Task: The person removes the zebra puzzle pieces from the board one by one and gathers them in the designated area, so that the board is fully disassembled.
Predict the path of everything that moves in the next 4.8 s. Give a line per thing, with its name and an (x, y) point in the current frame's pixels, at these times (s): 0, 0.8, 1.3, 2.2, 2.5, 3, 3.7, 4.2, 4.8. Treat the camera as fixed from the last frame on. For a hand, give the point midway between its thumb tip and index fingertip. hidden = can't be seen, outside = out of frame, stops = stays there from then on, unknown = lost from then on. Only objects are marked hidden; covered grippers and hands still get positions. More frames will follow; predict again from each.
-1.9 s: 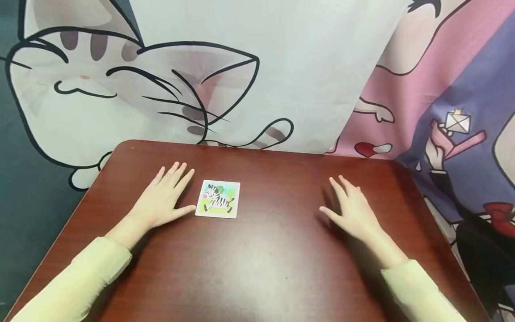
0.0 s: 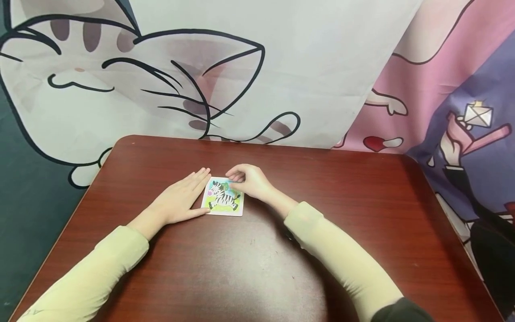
right hand: (226, 181) (215, 182) (213, 185) (212, 183) (210, 184) (211, 183) stops

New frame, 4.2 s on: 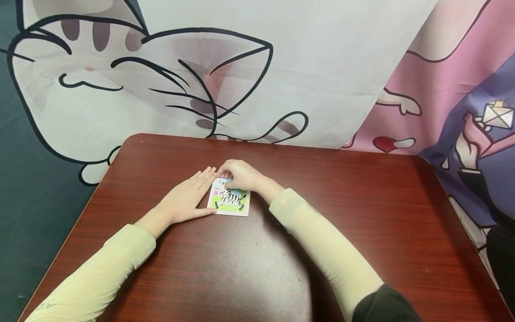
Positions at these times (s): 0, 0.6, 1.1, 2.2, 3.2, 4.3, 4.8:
blue corner puzzle piece with zebra ear: (221, 183) (221, 183) (222, 179) (274, 180) stops
right hand: (220, 181) (218, 179) (224, 175) (275, 177) (277, 175) (236, 182) (227, 183)

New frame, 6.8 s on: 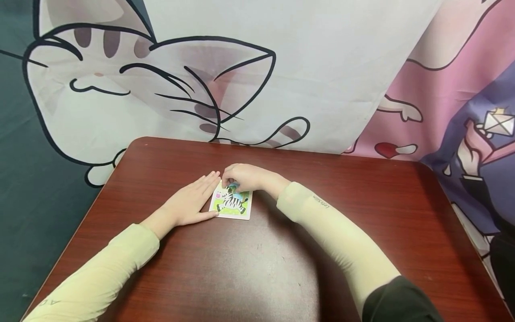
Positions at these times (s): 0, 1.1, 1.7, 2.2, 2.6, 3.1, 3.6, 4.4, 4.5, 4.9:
blue and dark green puzzle piece with zebra mane: (233, 188) (232, 187) (233, 187) (233, 185) (232, 186) (243, 176) (273, 170) (306, 182) (307, 184) (305, 187)
right hand: (228, 190) (229, 188) (229, 188) (229, 188) (229, 185) (241, 175) (271, 167) (305, 179) (305, 181) (303, 184)

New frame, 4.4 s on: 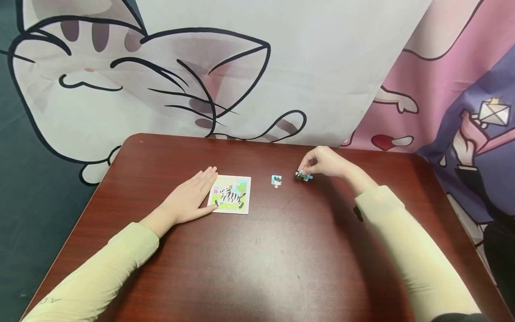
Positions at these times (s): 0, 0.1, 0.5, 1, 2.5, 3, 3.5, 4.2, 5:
right hand: (302, 174) (302, 175) (300, 179) (298, 179) (276, 173) (253, 181) (244, 182) (237, 184) (236, 186)

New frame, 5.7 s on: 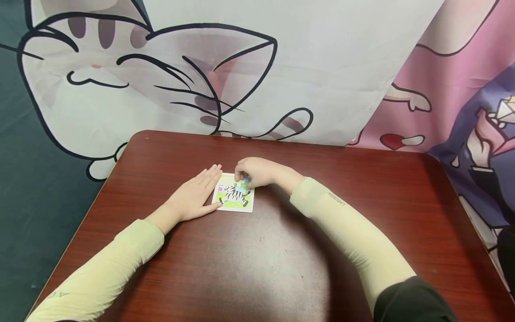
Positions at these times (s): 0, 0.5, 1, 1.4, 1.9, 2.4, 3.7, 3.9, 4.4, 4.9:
blue and light green corner puzzle piece: (245, 182) (245, 183) (244, 182) (246, 182) (246, 182) (247, 182) (256, 176) (266, 176) (293, 178) (320, 179)
right hand: (241, 185) (240, 185) (240, 185) (240, 184) (240, 184) (243, 184) (256, 172) (267, 172) (294, 174) (321, 176)

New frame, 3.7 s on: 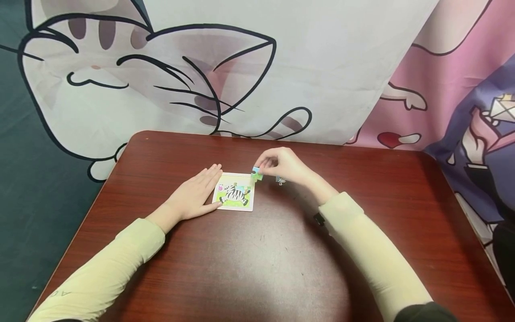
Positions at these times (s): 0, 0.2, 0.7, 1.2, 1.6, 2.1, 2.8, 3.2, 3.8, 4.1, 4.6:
blue and light green corner puzzle piece: (256, 174) (266, 175) (293, 177) (320, 177) (329, 181) stops
right hand: (256, 171) (267, 171) (294, 173) (320, 174) (330, 177) (334, 178) (332, 180) (332, 179) (316, 173) (292, 175) (266, 177)

